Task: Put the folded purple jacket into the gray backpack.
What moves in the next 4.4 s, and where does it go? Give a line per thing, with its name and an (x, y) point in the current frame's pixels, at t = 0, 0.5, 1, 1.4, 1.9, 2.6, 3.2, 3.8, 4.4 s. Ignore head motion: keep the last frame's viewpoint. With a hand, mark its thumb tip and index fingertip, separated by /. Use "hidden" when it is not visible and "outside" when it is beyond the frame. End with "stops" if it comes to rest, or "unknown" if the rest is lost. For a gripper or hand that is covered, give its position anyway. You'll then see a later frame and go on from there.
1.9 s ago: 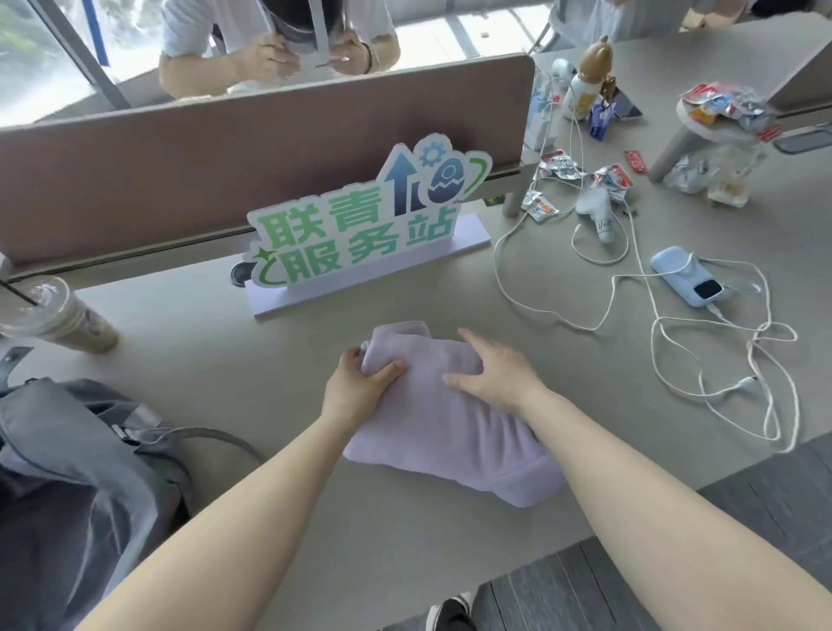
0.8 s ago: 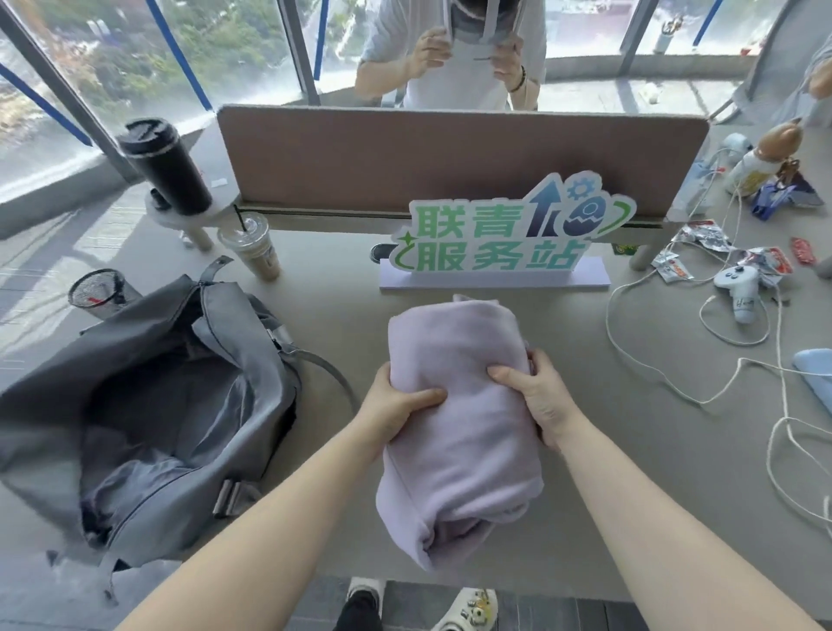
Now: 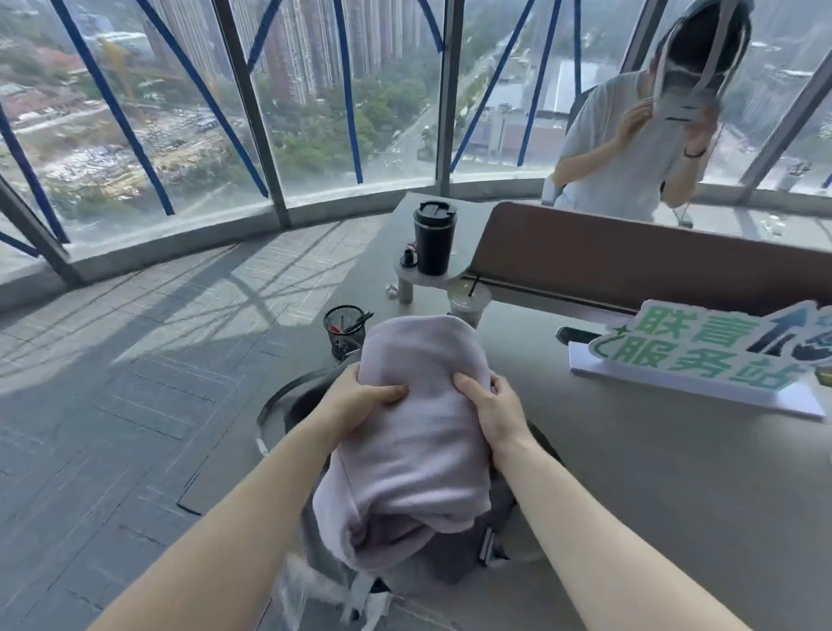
folded purple jacket: (413, 440) (403, 458) (404, 448) (418, 452) (402, 447) (415, 437) (422, 441) (436, 423) (446, 424)
gray backpack: (435, 546) (435, 546) (414, 451) (435, 449) (430, 458) (429, 447) (433, 452) (434, 431) (442, 440)
left hand: (410, 393)/(395, 372) (413, 441)/(398, 381) (419, 464)/(425, 394) (453, 465)/(455, 398) (372, 401)/(388, 383) (324, 404)/(339, 392) (352, 471)/(357, 458) (341, 483)/(346, 470) (419, 459)/(431, 444)
right hand: (453, 377)/(464, 375) (454, 417)/(462, 414) (514, 414)/(521, 434) (522, 418)/(516, 426) (395, 460)/(395, 424) (402, 472)/(401, 433) (436, 492)/(423, 441) (425, 454)/(411, 427) (478, 470)/(487, 476)

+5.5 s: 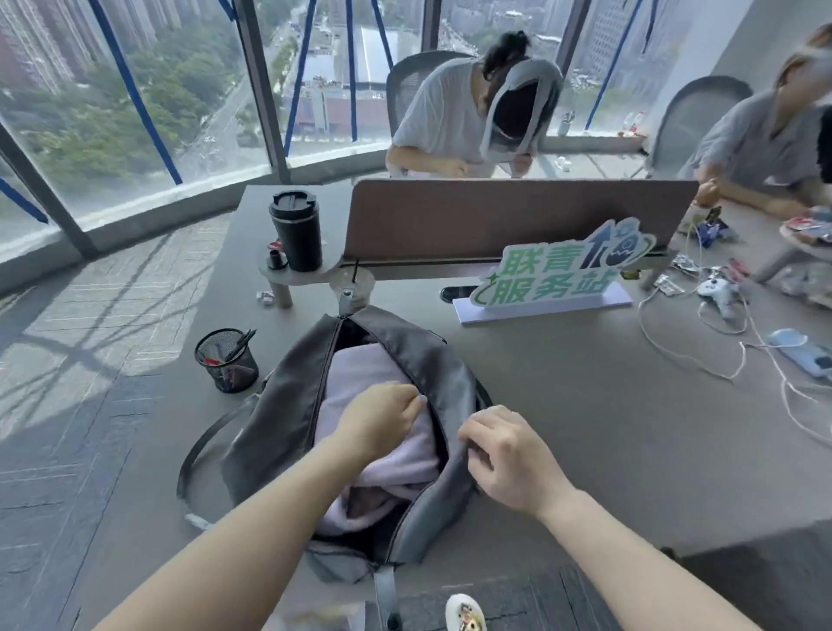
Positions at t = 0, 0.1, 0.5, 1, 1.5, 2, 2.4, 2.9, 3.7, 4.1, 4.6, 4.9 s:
left hand: (418, 394)/(402, 416) (467, 397)/(454, 412) outside/(766, 629) unknown
right hand: (475, 452)/(465, 449) (515, 456)/(506, 450) outside unknown

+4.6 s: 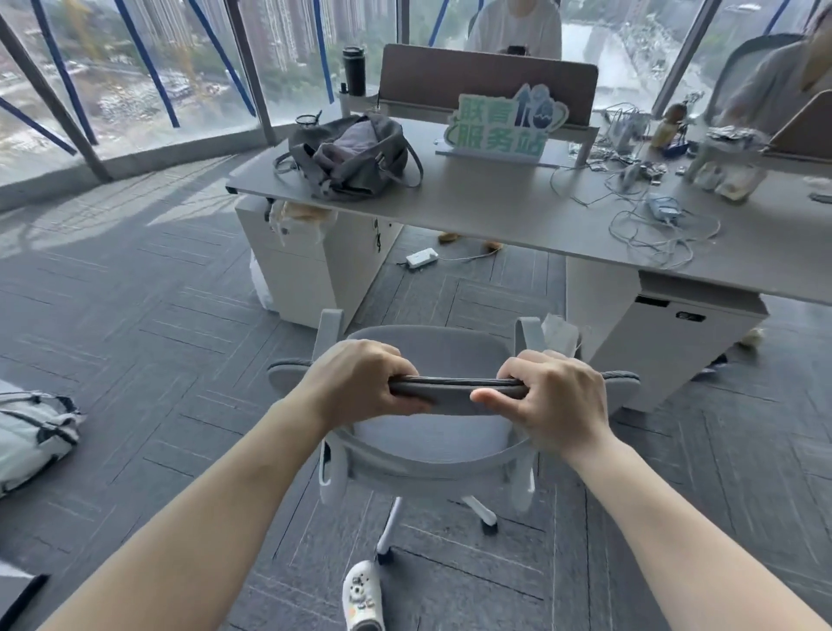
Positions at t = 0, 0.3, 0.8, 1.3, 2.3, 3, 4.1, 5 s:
folded purple jacket: (348, 143) (348, 143) (348, 143) (348, 143) (348, 143) (348, 143) (312, 124) (218, 166)
gray backpack: (347, 157) (347, 157) (347, 157) (347, 157) (347, 157) (348, 158) (321, 160) (237, 202)
gray office chair: (433, 416) (437, 363) (445, 312) (449, 280) (474, 258) stops
left hand: (432, 401)/(417, 390) (427, 310)/(413, 308) (436, 225)/(419, 228) (446, 181)/(435, 187) (357, 130)/(360, 138) (313, 126)/(307, 125) (293, 97)/(295, 105) (244, 131)/(237, 136)
right hand: (477, 388)/(510, 391) (462, 309)/(491, 312) (466, 228)/(488, 233) (472, 181)/(491, 190) (378, 116)/(384, 125) (372, 129)/(390, 129) (351, 108)/(345, 115) (242, 151)/(221, 158)

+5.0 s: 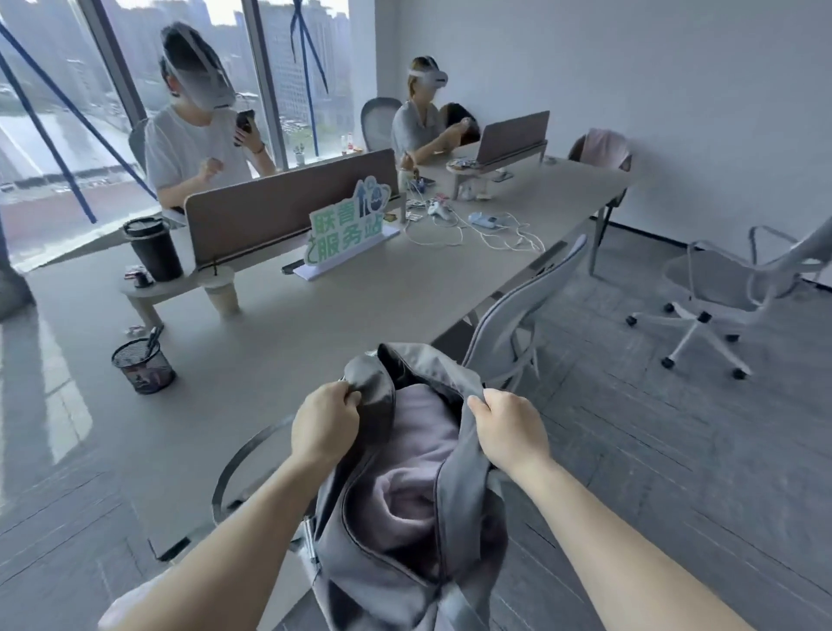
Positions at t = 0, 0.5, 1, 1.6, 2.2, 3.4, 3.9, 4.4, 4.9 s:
folded purple jacket: (410, 462) (683, 522) (801, 429) (766, 305) (705, 226) (571, 170) (529, 180) (519, 198) (519, 198)
gray backpack: (410, 488) (697, 566) (815, 458) (777, 313) (721, 227) (589, 164) (543, 168) (534, 185) (530, 181)
left hand: (350, 392)/(348, 409) (598, 415)/(599, 438) (733, 346)/(725, 361) (726, 253)/(722, 263) (666, 193)/(673, 197) (544, 148)/(550, 152) (504, 160)/(506, 165) (495, 195)/(489, 198) (558, 166)/(556, 168)
right hand: (477, 394)/(498, 423) (794, 453)/outside outside outside (752, 189)/(769, 199) (587, 139)/(595, 145) (543, 156)/(554, 157) (547, 185)/(555, 187) (571, 169)/(571, 171)

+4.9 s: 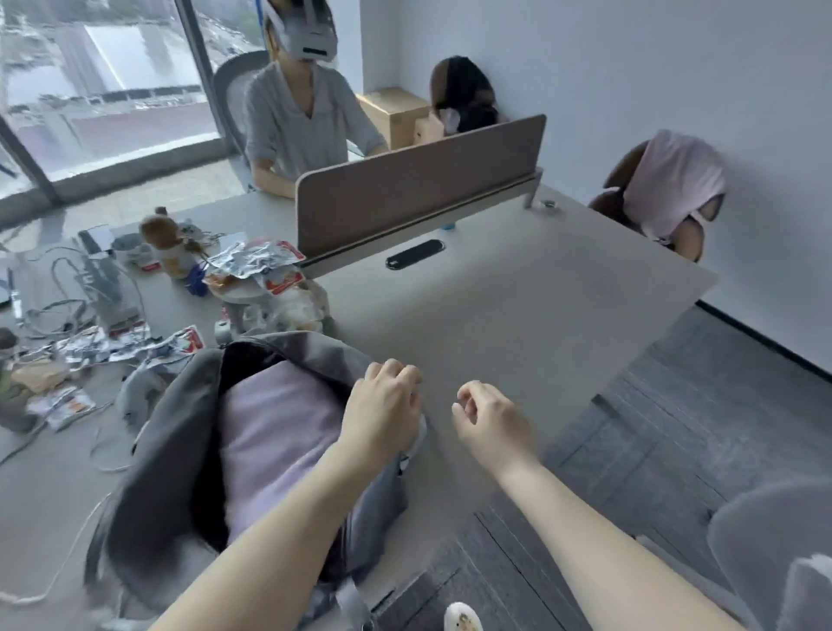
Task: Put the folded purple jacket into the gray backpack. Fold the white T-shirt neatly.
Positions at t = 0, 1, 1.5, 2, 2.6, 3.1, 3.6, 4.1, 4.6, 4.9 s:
white T-shirt with green collar: outside outside outside outside outside outside (613, 308) (542, 338) (523, 368) (525, 376)
left hand: (413, 387)/(414, 382) outside outside outside outside outside (643, 218)/(636, 219) (551, 301)/(549, 301) (504, 325)/(493, 323) (510, 336)/(509, 335)
right hand: (458, 403)/(461, 403) outside outside outside outside outside (706, 219)/(700, 220) (588, 284)/(573, 291) (559, 314)/(557, 300) (555, 324)/(556, 322)

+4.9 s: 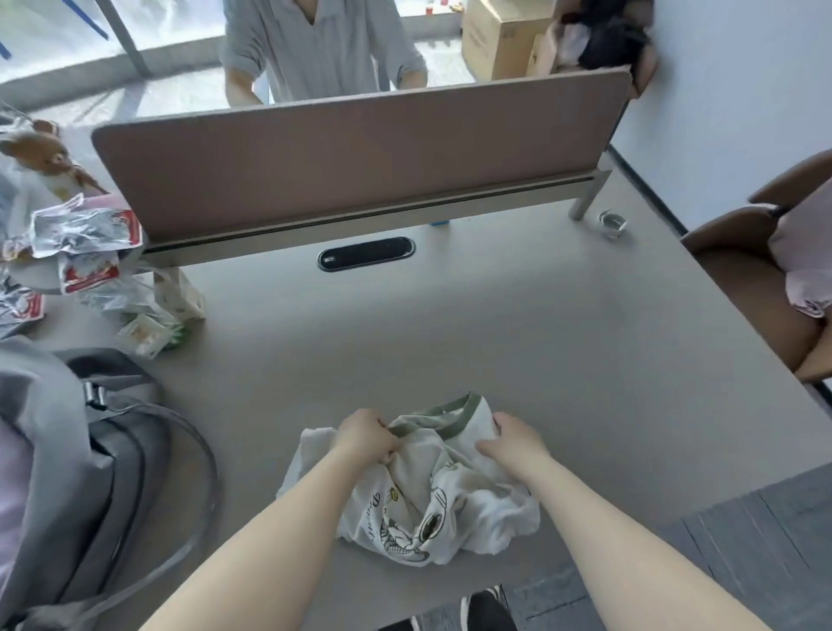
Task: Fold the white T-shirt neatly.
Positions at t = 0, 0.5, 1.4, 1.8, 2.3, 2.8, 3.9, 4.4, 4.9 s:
white T-shirt with green collar: (419, 488) (435, 455) (429, 405) (427, 401) (440, 411) (445, 409) (445, 362) (493, 250) (572, 229)
left hand: (392, 444)/(385, 446) (378, 400)/(370, 388) (347, 350)/(337, 355) (306, 316)/(312, 317) (369, 290)/(376, 278) (437, 280)/(419, 279) (451, 228)/(445, 218) outside/(426, 22) (474, 182)/(445, 191)
right hand: (480, 444)/(486, 439) (481, 366)/(475, 345) (520, 272)/(541, 278) (520, 272)/(530, 276) (484, 298)/(481, 297) (443, 286)/(448, 268) (506, 183)/(506, 185) outside unknown

